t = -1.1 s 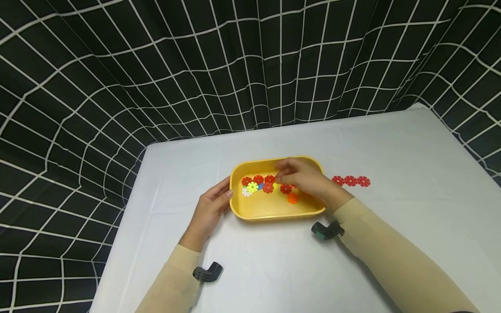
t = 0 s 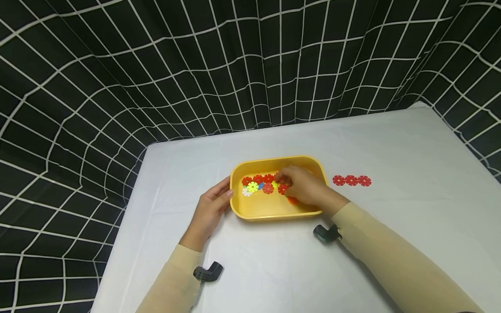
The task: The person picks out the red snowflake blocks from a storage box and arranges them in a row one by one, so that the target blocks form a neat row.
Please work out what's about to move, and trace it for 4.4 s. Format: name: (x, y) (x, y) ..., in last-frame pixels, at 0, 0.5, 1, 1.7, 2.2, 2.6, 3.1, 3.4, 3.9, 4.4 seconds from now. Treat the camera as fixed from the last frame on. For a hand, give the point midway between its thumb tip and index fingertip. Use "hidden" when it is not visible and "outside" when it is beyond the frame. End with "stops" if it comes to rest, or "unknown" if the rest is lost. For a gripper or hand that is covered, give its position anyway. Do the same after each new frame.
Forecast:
red snowflake block: (283, 188) (284, 188) (280, 182) (280, 173) (284, 169) (298, 165) (320, 166) (329, 170) (355, 167) (378, 168)
right hand: (284, 188) (284, 188) (284, 179) (286, 171) (290, 166) (304, 162) (326, 162) (336, 166) (362, 165) (382, 165)

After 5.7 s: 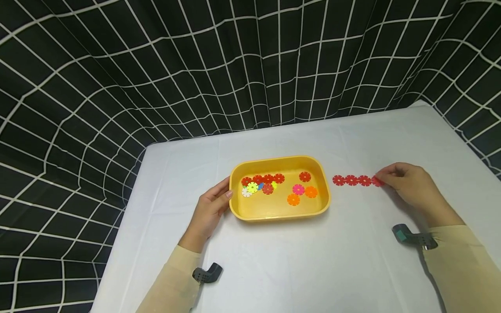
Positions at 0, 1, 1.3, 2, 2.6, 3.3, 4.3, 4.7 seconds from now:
right hand: (385, 175) (385, 170) (383, 170) (382, 168) (383, 152) (360, 157) (305, 151) (299, 150)

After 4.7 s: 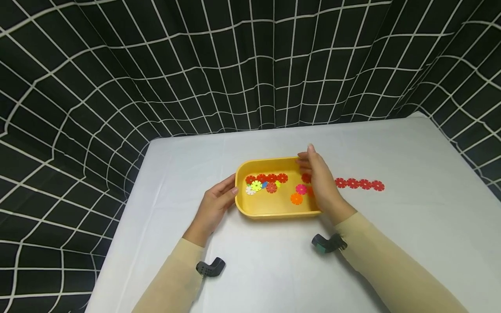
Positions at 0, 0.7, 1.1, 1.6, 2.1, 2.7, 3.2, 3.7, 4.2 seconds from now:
red snowflake block: (306, 177) (300, 178) (287, 176) (285, 180) (279, 179) (274, 179) (282, 176) (291, 176) (307, 174)
right hand: (307, 151) (299, 154) (291, 172) (290, 180) (287, 179) (286, 177) (289, 173) (299, 173) (316, 171)

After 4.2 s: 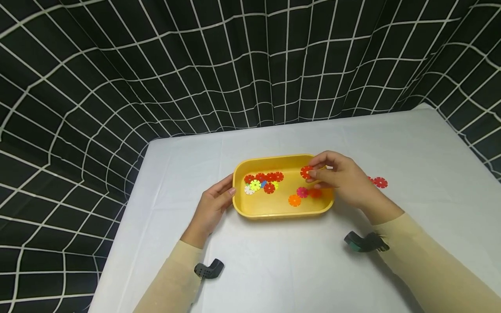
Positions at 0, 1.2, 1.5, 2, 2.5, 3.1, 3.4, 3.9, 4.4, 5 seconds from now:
red snowflake block: (307, 172) (360, 168) (374, 166) (395, 172) (396, 180) (393, 183) stops
right hand: (314, 169) (366, 166) (379, 165) (401, 167) (404, 175) (400, 179) (400, 178) (403, 175) (398, 173) (397, 172)

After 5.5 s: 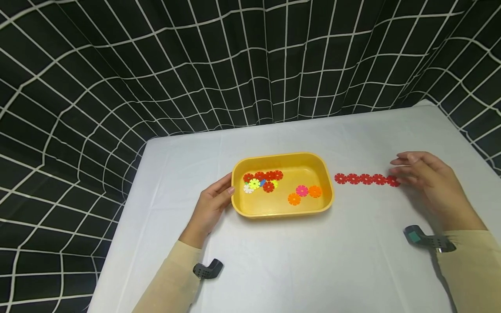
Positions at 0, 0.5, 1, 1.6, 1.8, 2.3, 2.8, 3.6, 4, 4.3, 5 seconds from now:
red snowflake block: (268, 186) (268, 186) (268, 186) (268, 186) (268, 186) (268, 186) (268, 186) (269, 186) (271, 183) (269, 179) (271, 171)
right hand: (405, 158) (391, 150) (358, 152) (305, 157) (289, 159) (275, 154) (267, 174) (272, 186) (273, 184) (272, 180) (278, 168)

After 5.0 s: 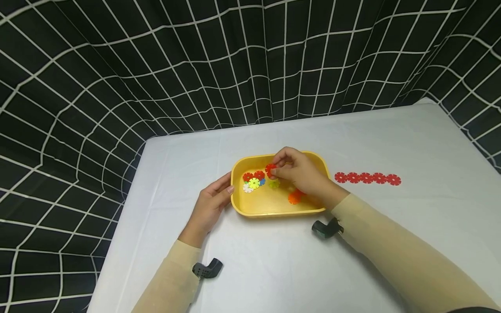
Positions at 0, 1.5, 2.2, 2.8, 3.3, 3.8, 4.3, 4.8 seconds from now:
red snowflake block: (271, 170) (313, 164) (351, 162) (396, 160) (413, 174) (407, 180) (402, 177) (401, 176)
right hand: (278, 167) (320, 162) (356, 160) (401, 157) (421, 169) (415, 175) (410, 173) (411, 170)

